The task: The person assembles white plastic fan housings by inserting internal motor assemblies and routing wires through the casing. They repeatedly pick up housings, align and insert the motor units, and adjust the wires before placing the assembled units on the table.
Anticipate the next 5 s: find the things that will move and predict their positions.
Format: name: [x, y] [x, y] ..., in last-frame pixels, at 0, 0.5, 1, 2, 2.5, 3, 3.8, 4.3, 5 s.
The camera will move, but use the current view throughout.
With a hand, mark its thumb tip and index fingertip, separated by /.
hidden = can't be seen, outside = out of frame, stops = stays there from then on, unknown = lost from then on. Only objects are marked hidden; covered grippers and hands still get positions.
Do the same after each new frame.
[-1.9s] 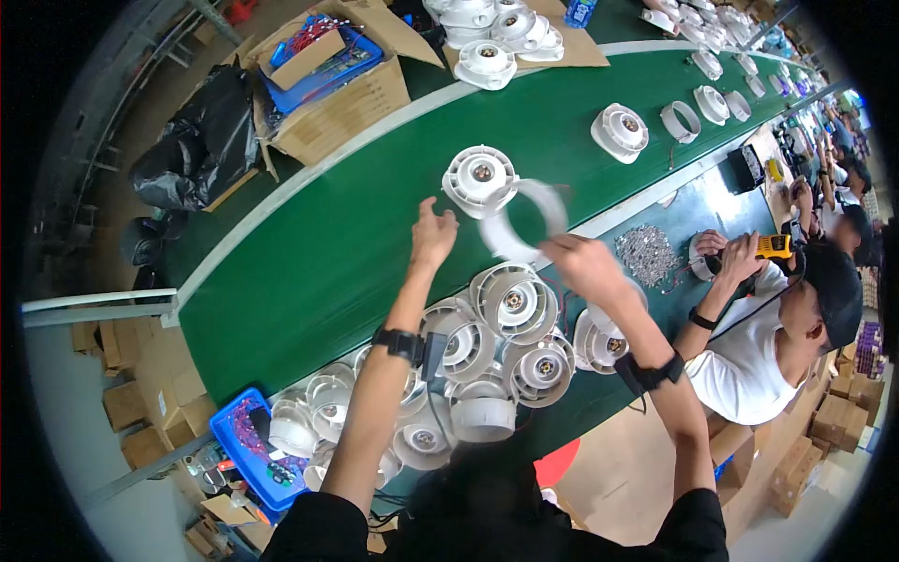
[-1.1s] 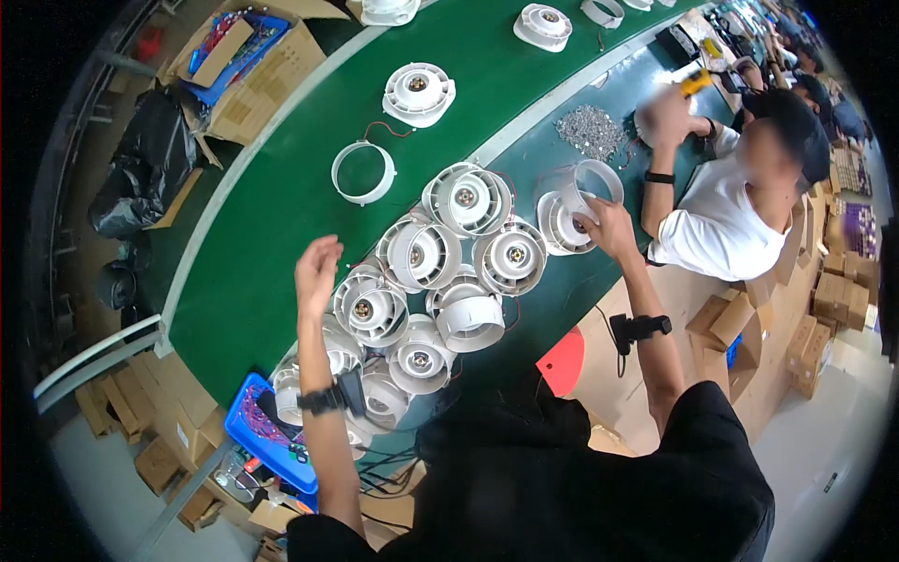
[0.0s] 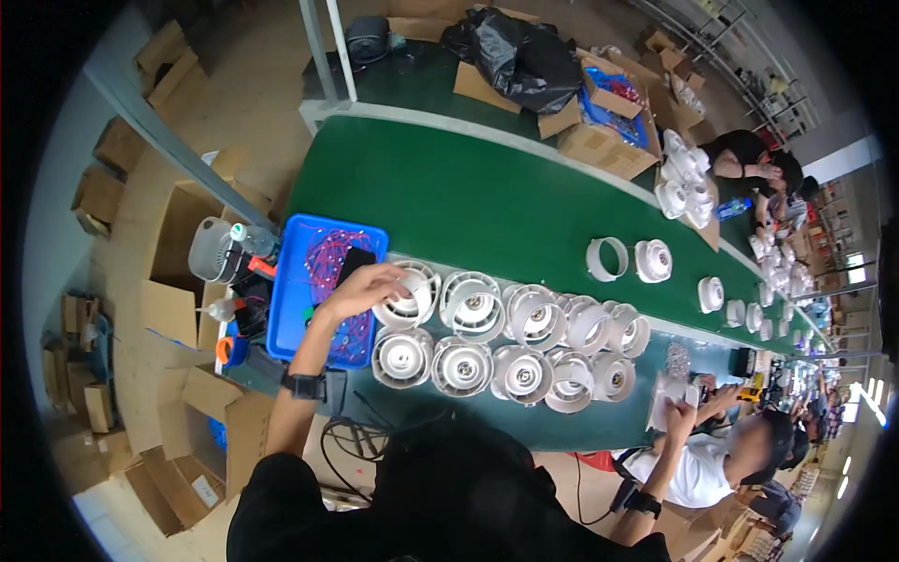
white plastic ring with wire: [674, 400] [517, 207] [422, 208] [523, 281] stops
white fan housing with motor: [662, 410] [489, 216] [579, 291] stops
left hand: [394, 287]/[407, 275] [389, 270]/[401, 257] [365, 287]/[374, 276] [427, 413]/[432, 425] [441, 465]/[442, 471] [375, 443]/[373, 444] [477, 432]/[471, 426] [394, 427]/[386, 420] [458, 424]/[461, 409]
right hand: [667, 399]/[668, 412] [504, 231]/[510, 227] [433, 224]/[434, 211] [561, 474]/[558, 486] [584, 459]/[590, 462] [605, 447]/[612, 458] [614, 442]/[625, 453] [606, 451]/[615, 460] [586, 441]/[589, 450]

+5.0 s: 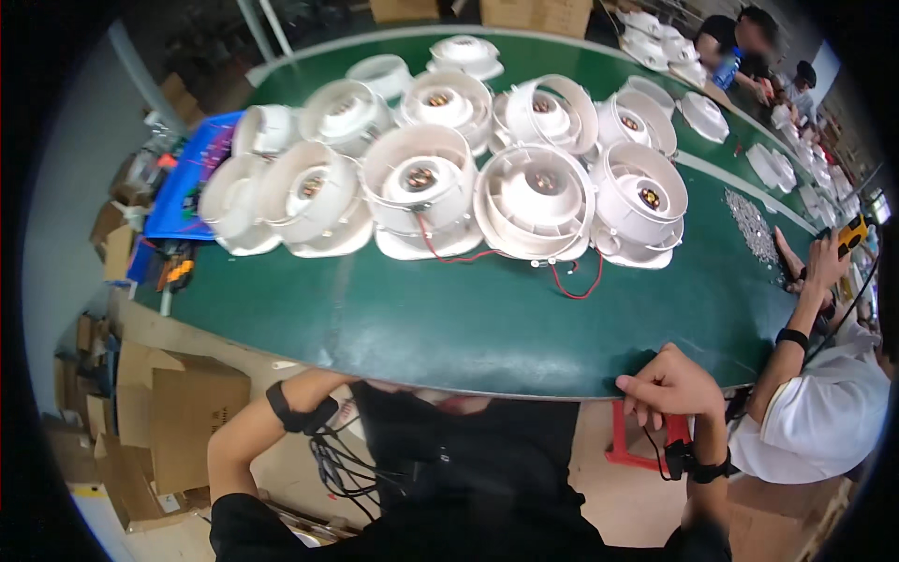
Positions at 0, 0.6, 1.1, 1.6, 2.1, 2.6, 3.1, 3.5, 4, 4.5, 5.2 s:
white plastic ring with wire: [534, 201] [534, 201] [534, 201] [536, 199] [560, 193] [555, 174] [586, 70] outside outside outside outside
left hand: [392, 394]/[404, 374] [382, 295]/[446, 177] [444, 132]/[458, 103] [95, 347]/[109, 334] [395, 471]/[398, 476] [350, 426]/[348, 429] [226, 348]/[228, 357] outside outside/[445, 9] outside [417, 25]/[378, 8]
right hand: [619, 386]/[632, 412] [654, 37]/[616, 88] [547, 148]/[525, 115] [546, 136]/[517, 117] [579, 176]/[539, 143] [597, 125]/[544, 98] [580, 125]/[566, 29] [590, 4]/outside outside outside outside

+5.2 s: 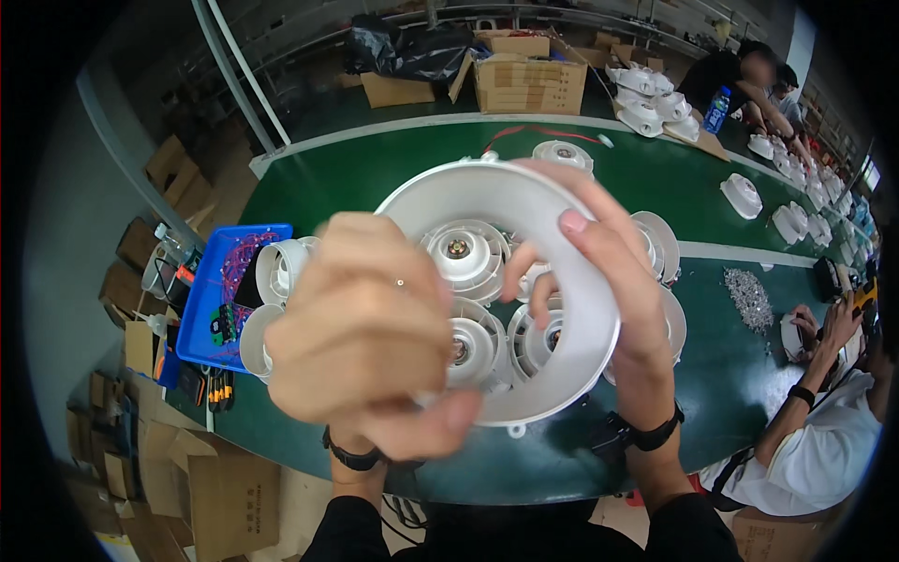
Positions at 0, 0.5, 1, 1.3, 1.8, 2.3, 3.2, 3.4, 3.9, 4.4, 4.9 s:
white plastic ring with wire: [494, 289] [507, 225] [537, 265] [532, 265] [538, 299] [469, 339] [371, 217] stops
white fan housing with motor: [545, 341] [545, 341] [545, 341] [545, 341] [545, 341] [545, 341] [545, 341] [545, 341] [517, 361] [518, 362] [523, 372]
left hand: [493, 400]/[443, 347] [408, 227]/[447, 125] [529, 377]/[491, 136] [535, 343]/[500, 146] [482, 331]/[510, 231] [428, 375]/[433, 286] [435, 345]/[440, 299] [444, 331]/[460, 261] [416, 332]/[440, 259] [365, 319]/[395, 258] [376, 313]/[400, 252]
right hand: [569, 220]/[518, 173] [577, 238]/[554, 189] [626, 277]/[613, 299] [619, 266]/[620, 295] [605, 280]/[623, 307] [529, 405]/[520, 364] [409, 181]/[404, 159] [539, 215]/[537, 195] [558, 372]/[546, 308] [563, 387]/[538, 323] [566, 400]/[532, 342]

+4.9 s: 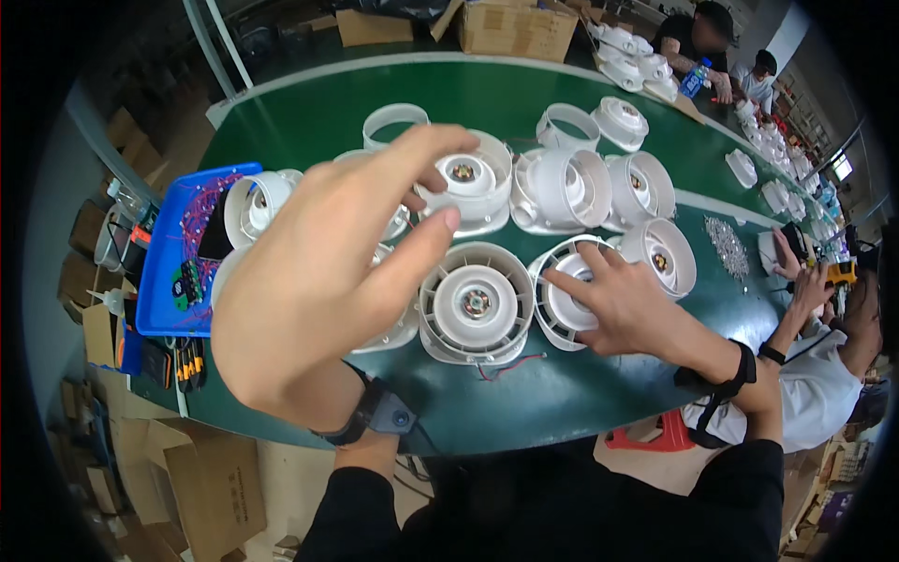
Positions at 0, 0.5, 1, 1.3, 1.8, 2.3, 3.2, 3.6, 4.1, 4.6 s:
white plastic ring with wire: [396, 125] [396, 125] [396, 125] [396, 125] [396, 125] [326, 138] stops
white fan housing with motor: [576, 292] [625, 311] [536, 88] [479, 116] [457, 116] [501, 114] stops
white fan housing with motor: [655, 261] [655, 261] [655, 261] [655, 261] [655, 261] [655, 261] [655, 261] [655, 261] [655, 261] [608, 302]
white plastic ring with wire: [660, 257] [660, 257] [660, 257] [660, 257] [660, 257] [660, 257] [660, 257] [660, 257] [660, 257] [616, 293]
left hand: [444, 217]/[472, 147] [456, 240]/[491, 158] [504, 289]/[541, 206] [540, 283]/[545, 234] [530, 262]/[540, 197] [523, 267]/[539, 200] [539, 254]/[533, 208] [525, 257]/[541, 188] [517, 259]/[555, 194] [509, 264]/[540, 197]
right hand: [584, 331]/[551, 272] [644, 344]/[613, 265] [526, 100]/[515, 58] [466, 124]/[458, 93] [448, 117]/[438, 90] [379, 151]/[355, 142] [413, 122]/[413, 127] [413, 90]/[399, 77] [687, 258]/[692, 225] [650, 287]/[636, 273]

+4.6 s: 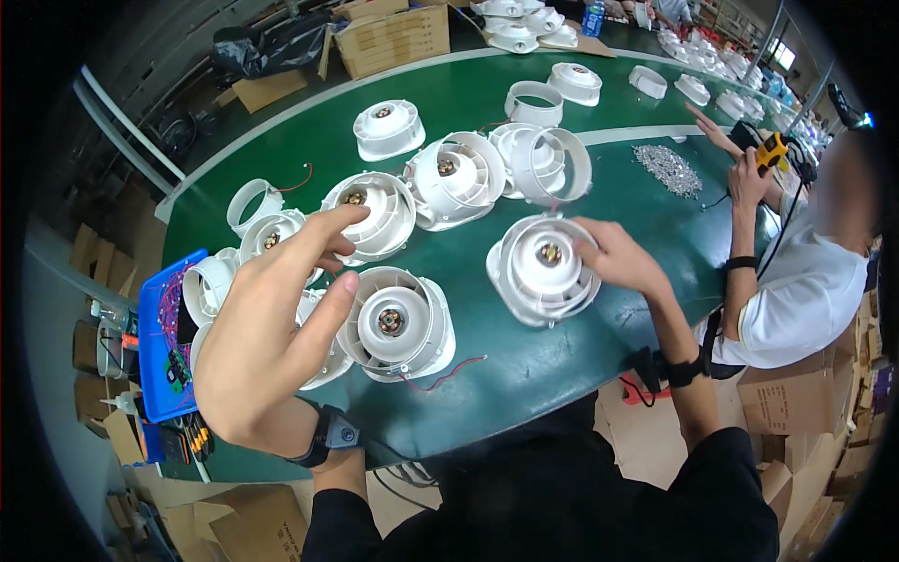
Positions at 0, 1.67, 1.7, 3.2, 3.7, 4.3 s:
white fan housing with motor: [544, 270] [545, 297] [543, 299] [519, 325] stops
white plastic ring with wire: [549, 259] [652, 249] [651, 255] [645, 390] [642, 390] [661, 424]
left hand: [342, 281]/[357, 214] [527, 363]/[527, 305] [529, 372]/[529, 316] [527, 403]/[533, 334] [520, 402]/[534, 352] [526, 393]/[519, 347]
right hand: [578, 242]/[563, 232] [646, 213]/[590, 199] [654, 226]/[598, 210] [660, 373]/[631, 347] [658, 375]/[628, 348] [660, 395]/[640, 394]

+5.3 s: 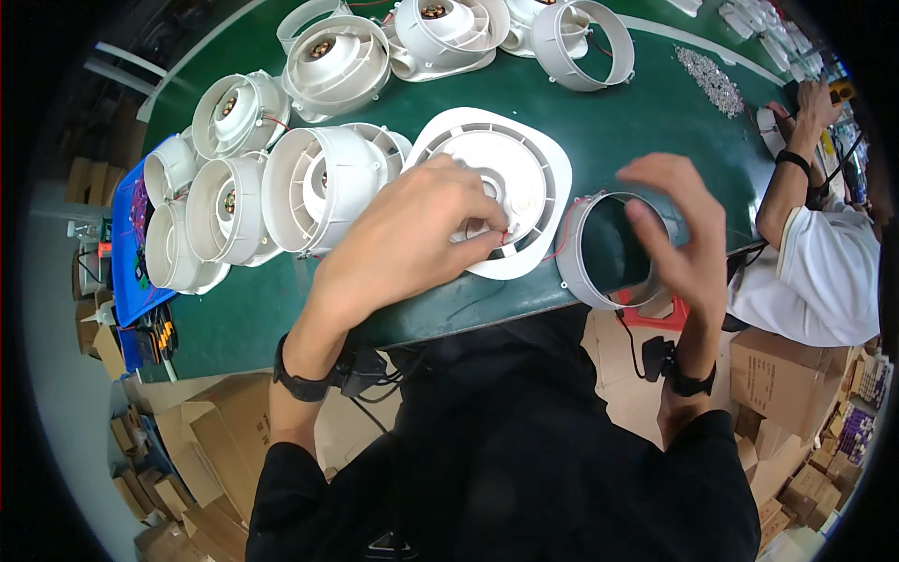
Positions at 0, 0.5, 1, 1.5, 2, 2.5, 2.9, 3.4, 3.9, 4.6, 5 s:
white fan housing with motor: [489, 191] [488, 191] [486, 188] [485, 186] [483, 185] [483, 184] [480, 182] [479, 181] [483, 168] [486, 174] [273, 53]
white plastic ring with wire: [615, 250] [617, 242] [617, 242] [617, 242] [617, 242] [605, 240] [619, 218] [628, 189] stops
left hand: [490, 235]/[491, 226] [501, 210]/[495, 206] [495, 223]/[491, 195] [501, 218]/[500, 205] [494, 235]/[501, 223] [459, 210]/[484, 190] [445, 213]/[455, 187] [480, 270]/[475, 230] [493, 250]/[477, 215] [484, 239]/[467, 213] [140, 89]/[193, 60]
right hand: [627, 211]/[622, 179] [526, 251]/[537, 233] [521, 232]/[524, 215] [528, 222]/[531, 213] [532, 213]/[537, 210] [553, 282]/[555, 247] [590, 255]/[572, 223] [572, 279]/[572, 268] [541, 263]/[558, 233] [612, 246]/[630, 204] [617, 247]/[628, 227]

